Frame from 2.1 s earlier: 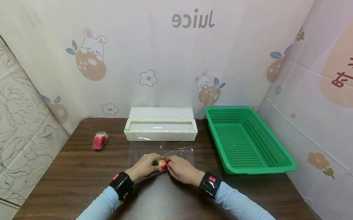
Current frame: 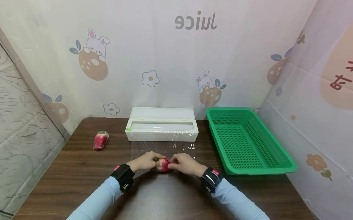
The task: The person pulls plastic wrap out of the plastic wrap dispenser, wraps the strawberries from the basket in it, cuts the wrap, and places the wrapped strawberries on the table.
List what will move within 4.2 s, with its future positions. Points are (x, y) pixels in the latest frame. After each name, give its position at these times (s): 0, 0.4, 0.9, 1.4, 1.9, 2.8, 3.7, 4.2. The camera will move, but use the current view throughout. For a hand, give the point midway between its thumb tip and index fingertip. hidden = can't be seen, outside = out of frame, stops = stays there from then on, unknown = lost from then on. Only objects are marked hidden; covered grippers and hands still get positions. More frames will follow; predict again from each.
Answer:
left hand: (168, 162) (168, 163) (167, 161) (167, 160) (160, 161) (139, 163) (157, 161) (165, 163)
right hand: (175, 166) (177, 165) (177, 160) (167, 165) (166, 164) (165, 163) (165, 162) (165, 160)

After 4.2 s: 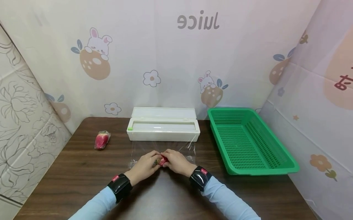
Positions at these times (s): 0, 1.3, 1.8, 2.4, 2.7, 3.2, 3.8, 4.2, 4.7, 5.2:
red strawberry: (163, 161) (163, 156) (163, 156) (163, 154) (162, 153) (163, 152) (163, 151) (163, 149) stops
clear plastic wrap sheet: (163, 150) (163, 148) (164, 147) (163, 146) (163, 145) stops
left hand: (166, 163) (167, 158) (167, 155) (166, 152) (166, 151) stops
right hand: (167, 160) (169, 158) (170, 155) (169, 151) (169, 150) (168, 155) (168, 153) (168, 151) stops

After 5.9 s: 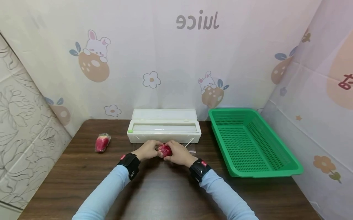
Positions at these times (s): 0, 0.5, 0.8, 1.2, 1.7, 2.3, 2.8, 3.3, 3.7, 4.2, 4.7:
left hand: (168, 151) (167, 149) (167, 149) (168, 151) (168, 150) (168, 149) (168, 149) (168, 148) (168, 146) (167, 144) (166, 143)
right hand: (169, 153) (170, 151) (170, 151) (171, 150) (171, 150) (171, 150) (172, 149) stops

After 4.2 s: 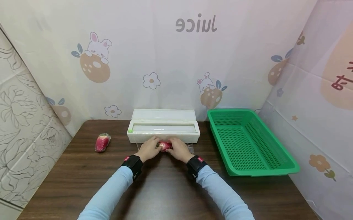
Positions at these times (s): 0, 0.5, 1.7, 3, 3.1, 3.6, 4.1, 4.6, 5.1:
clear plastic wrap sheet: (165, 144) (165, 143) (156, 147) (175, 146) stops
left hand: (167, 144) (165, 143) (139, 134) stops
right hand: (171, 146) (171, 147) (169, 147) (135, 134) stops

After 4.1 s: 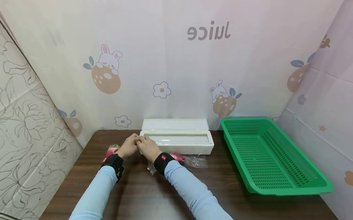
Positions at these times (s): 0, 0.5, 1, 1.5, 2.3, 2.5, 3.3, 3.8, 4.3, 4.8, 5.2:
left hand: (146, 145) (146, 146) (147, 146) (149, 145) (149, 146) (150, 146) (149, 146) (151, 145) stops
right hand: (144, 145) (145, 146) (146, 145) (149, 144) (154, 146) (155, 145) (161, 145) (163, 144) (163, 144) (164, 144) (168, 144)

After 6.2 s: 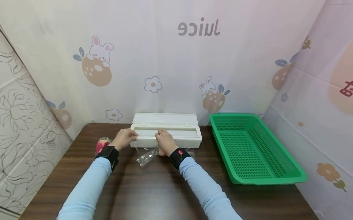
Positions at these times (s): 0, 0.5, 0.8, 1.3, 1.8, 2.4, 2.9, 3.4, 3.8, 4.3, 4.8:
right hand: (164, 139) (166, 138) (167, 138) (168, 138) (169, 137) (172, 138) (179, 138) (183, 138) (185, 138) (187, 138) (193, 138)

